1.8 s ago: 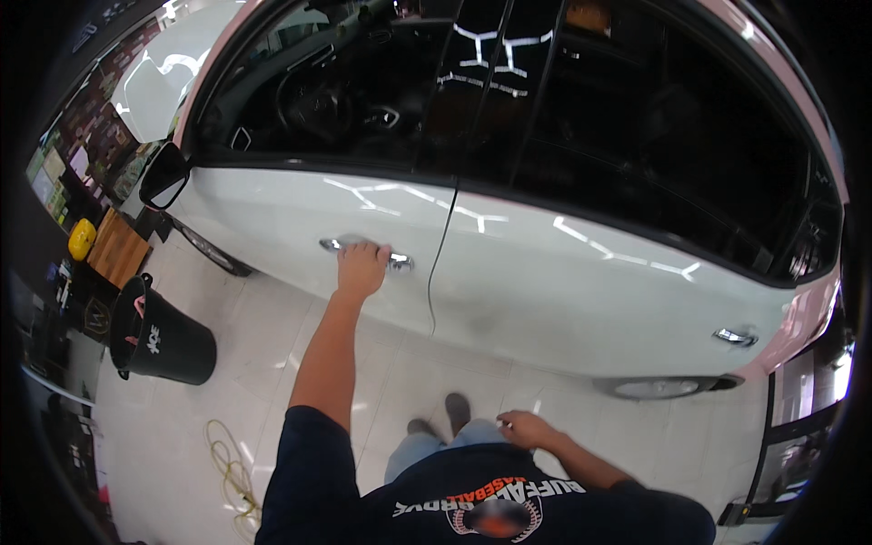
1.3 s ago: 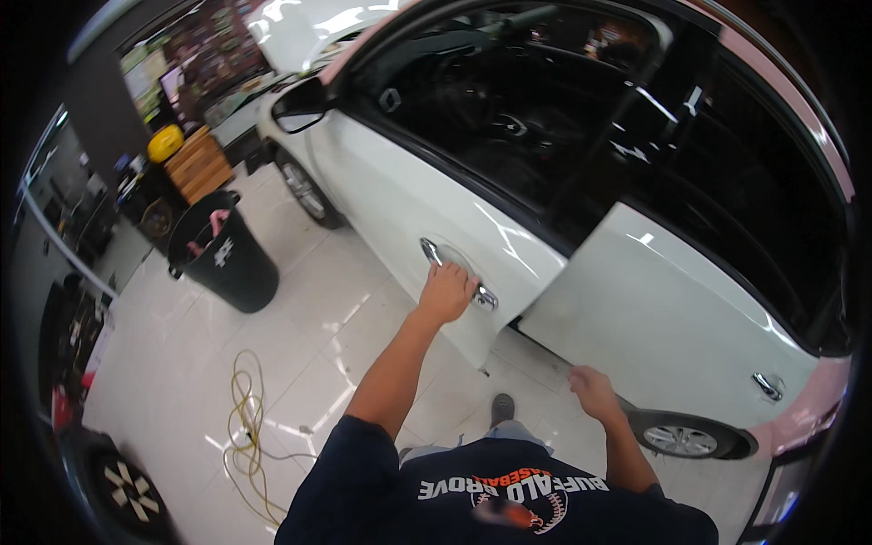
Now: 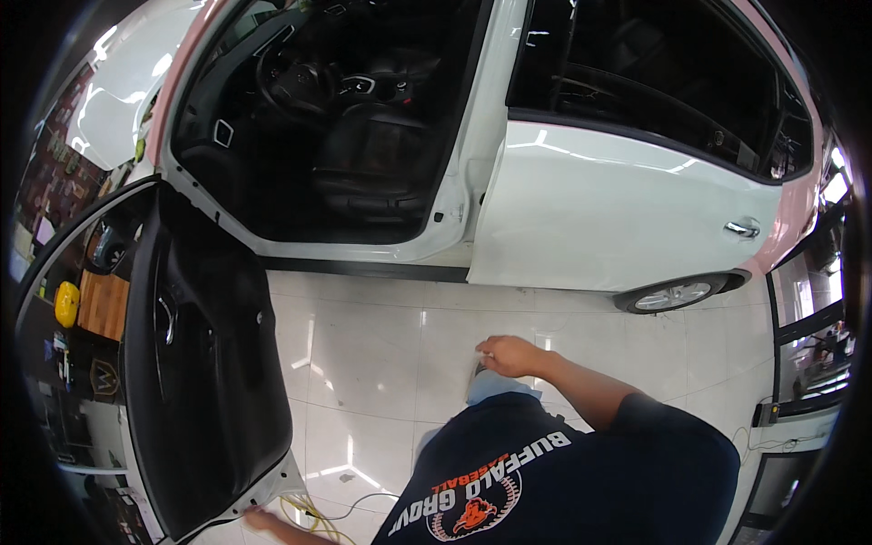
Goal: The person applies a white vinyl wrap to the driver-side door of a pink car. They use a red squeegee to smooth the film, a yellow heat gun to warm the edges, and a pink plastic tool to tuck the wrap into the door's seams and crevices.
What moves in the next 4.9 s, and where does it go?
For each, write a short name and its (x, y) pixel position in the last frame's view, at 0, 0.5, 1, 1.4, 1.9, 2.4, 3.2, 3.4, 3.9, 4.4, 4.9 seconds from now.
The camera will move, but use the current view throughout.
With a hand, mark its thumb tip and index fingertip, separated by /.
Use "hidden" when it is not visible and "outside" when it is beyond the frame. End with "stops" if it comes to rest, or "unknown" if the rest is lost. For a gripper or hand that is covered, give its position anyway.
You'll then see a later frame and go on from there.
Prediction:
white front car door: (191, 361) (289, 118) stops
left hand: (241, 493)/(243, 487) (502, 148)/(510, 144) (517, 144)/(522, 144) (507, 139)/(511, 141) (502, 135)/(505, 138) (504, 136)/(508, 139) (512, 140)/(519, 134) (512, 139)/(517, 132) (509, 142)/(516, 133) (508, 138)/(517, 140) (510, 131)/(520, 134)
right hand: (485, 363)/(480, 353) (516, 268)/(516, 260) (486, 273)/(492, 269) (492, 275)/(496, 270) (504, 264)/(507, 256) (514, 217)/(515, 207) (533, 143)/(541, 125) (534, 138)/(538, 122) (520, 134)/(532, 120) (535, 131)/(540, 120) (578, 149)/(594, 140)

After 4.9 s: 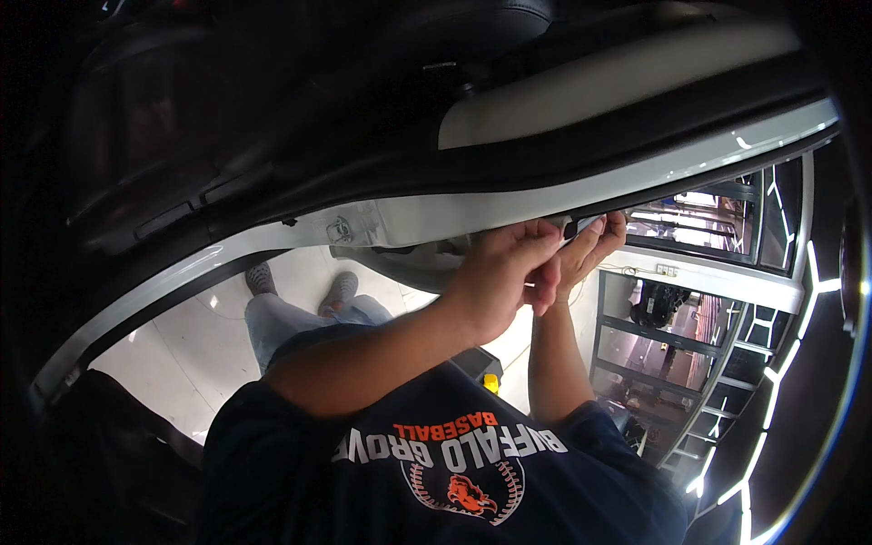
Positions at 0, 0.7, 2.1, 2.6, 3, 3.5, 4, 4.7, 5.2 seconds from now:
left hand: (554, 241)/(560, 236) (552, 249)/(572, 253) (554, 258)/(551, 229) (552, 252)/(554, 224) (548, 253)/(551, 221) (545, 231)/(547, 213) (545, 228)/(547, 216) (522, 223)/(520, 213) (499, 217)/(493, 196)
right hand: (596, 226)/(610, 207) (590, 231)/(614, 211) (595, 228)/(611, 208) (593, 227)/(611, 207) (593, 226)/(610, 206) (589, 224)/(609, 206) (584, 225)/(606, 205) (450, 305)/(447, 304) (420, 349)/(415, 348)

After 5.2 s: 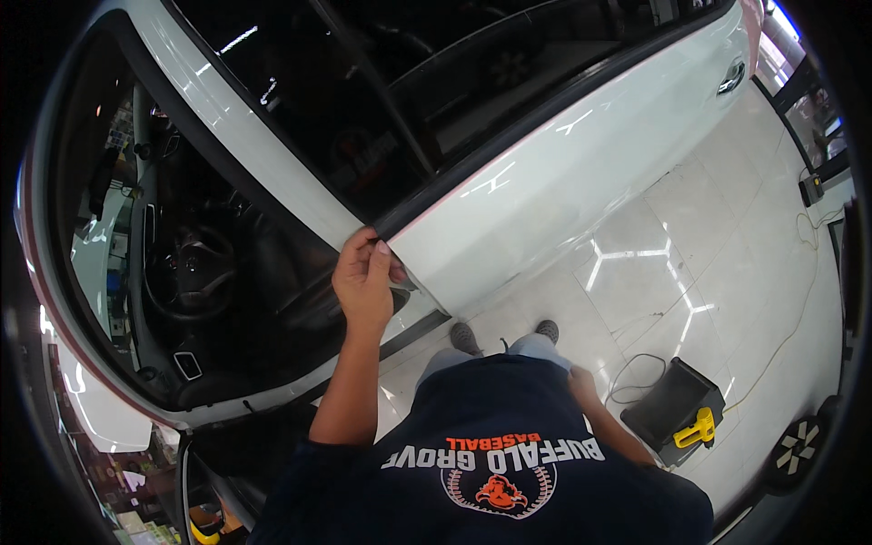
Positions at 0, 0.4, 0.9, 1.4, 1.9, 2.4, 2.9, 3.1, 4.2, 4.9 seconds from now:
left hand: (381, 243)/(379, 231) (379, 233)/(379, 226) (391, 243)/(389, 229) (400, 283)/(401, 279) (423, 377)/(421, 373) (413, 369)/(414, 366) (451, 371)/(451, 367) (472, 391)/(470, 385) (599, 437)/(609, 420) (486, 337)/(487, 321)
right hand: (569, 380)/(568, 380) (541, 362)/(541, 359) (555, 370)/(556, 369) (541, 369)/(542, 369) (544, 386)/(544, 386) (520, 416)/(521, 417) (602, 478)/(602, 472) (657, 471)/(656, 469) (666, 462)/(668, 462) (493, 354)/(493, 341)

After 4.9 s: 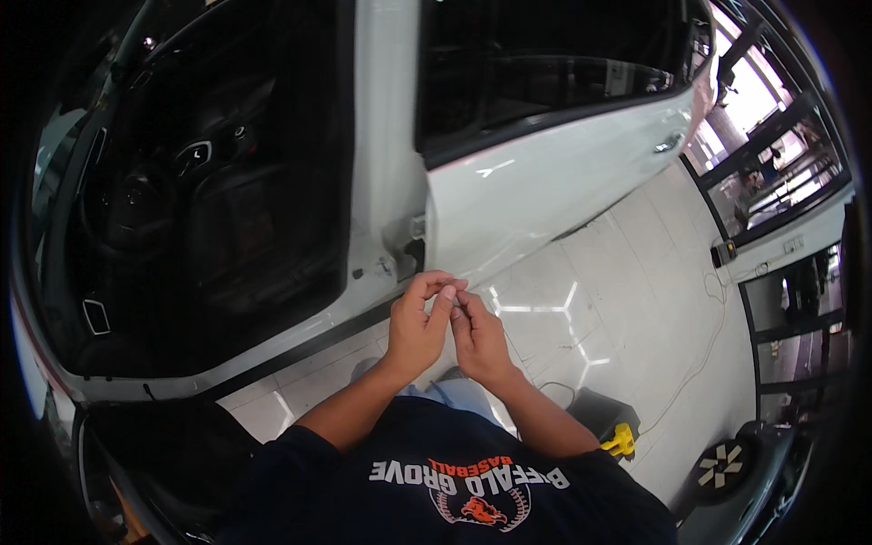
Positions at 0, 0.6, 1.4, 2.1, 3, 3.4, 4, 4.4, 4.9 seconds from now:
slim metal utility knife: hidden (453, 209) (463, 206) (445, 201) (452, 200) (460, 192) (453, 205) (523, 261) (548, 296)
left hand: (450, 291)/(449, 279) (428, 214)/(442, 186) (414, 212)/(434, 185) (407, 210)/(431, 187) (421, 217)/(434, 184) (422, 216)/(436, 185) (437, 197)/(437, 174) (440, 187)/(438, 181) (415, 173)/(416, 171)
right hand: (454, 311)/(452, 299) (444, 216)/(431, 219) (448, 208)/(442, 210) (435, 205)/(421, 209) (444, 219)/(437, 182) (450, 222)/(451, 183) (443, 227)/(450, 202) (521, 282)/(528, 265) (551, 313)/(547, 296)

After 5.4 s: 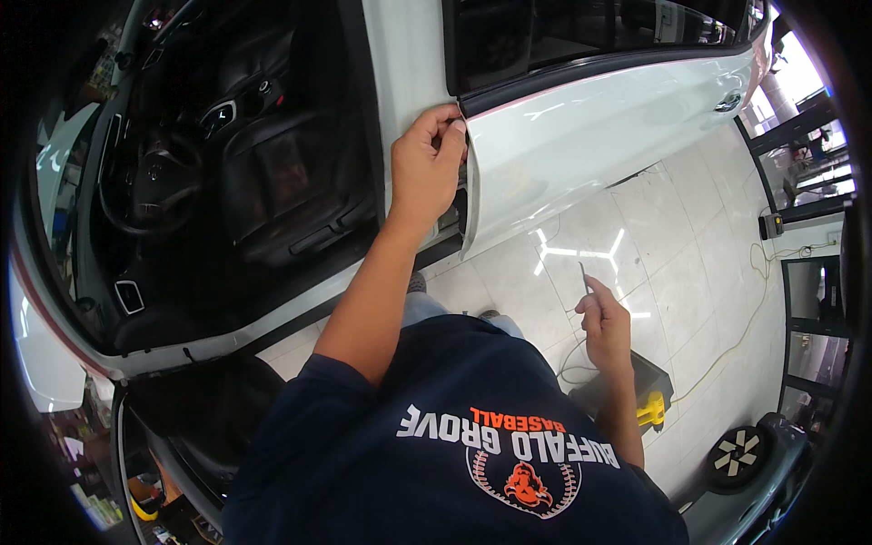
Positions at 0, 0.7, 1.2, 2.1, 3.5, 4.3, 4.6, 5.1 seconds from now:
yellow heat gun: (651, 410) (651, 410) (651, 410) (651, 410) (651, 410) (651, 405) (649, 402) (625, 378)
slim metal utility knife: (586, 278) (560, 274) (564, 280) (564, 285) hidden hidden hidden hidden
left hand: (458, 123)/(463, 118) (464, 122)/(473, 125) (461, 121)/(463, 122) (453, 125)/(454, 129) (575, 368)/(575, 358) (537, 383)/(524, 378) (509, 396)/(496, 391) (444, 354)/(438, 351)
right hand: (590, 301)/(585, 279) (568, 300)/(565, 279) (566, 302)/(567, 282) (569, 303)/(570, 285) (590, 370)/(594, 356) (623, 407)/(627, 411) (626, 399)/(630, 402) (604, 415)/(604, 392)

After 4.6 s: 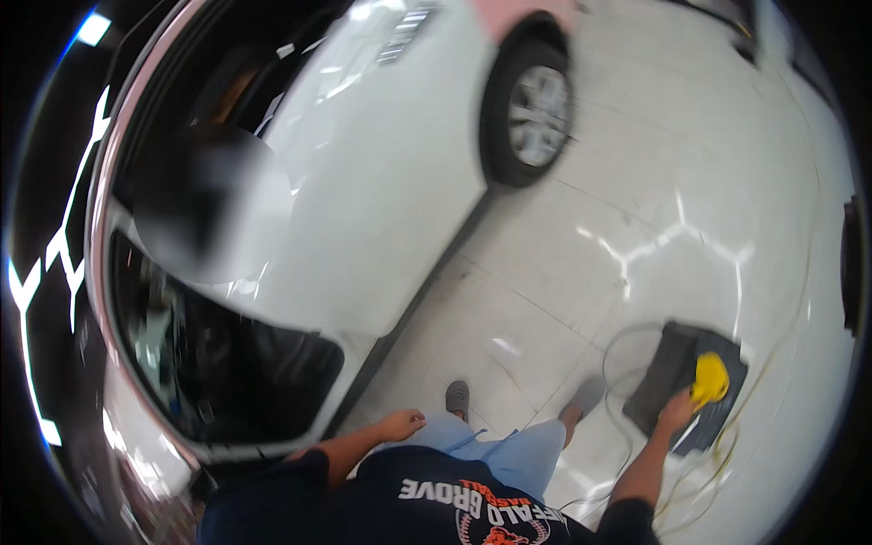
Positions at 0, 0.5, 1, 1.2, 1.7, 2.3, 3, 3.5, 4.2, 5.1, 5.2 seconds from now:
yellow heat gun: (708, 380) (237, 338) (184, 336) (185, 330) (182, 330) (184, 321) (185, 309) (185, 268) (225, 168) (347, 13) (348, 13)
left hand: (424, 424)/(422, 422) (393, 399)/(397, 400) (365, 383)/(371, 388) (278, 309)/(289, 303) (239, 264)/(245, 261) (241, 265)/(247, 262) (237, 274)/(243, 269) (235, 287)/(239, 281) (221, 299)/(233, 289) (225, 322)/(239, 310) (225, 323)/(240, 311)
right hand: (683, 390)/(696, 390) (305, 386)/(314, 367) (219, 372)/(225, 358) (209, 366)/(225, 352) (207, 365)/(224, 353) (209, 351)/(226, 337) (219, 331)/(236, 319) (234, 286)/(245, 280) (259, 181)/(274, 179) (368, 20)/(372, 28) (369, 18)/(373, 25)

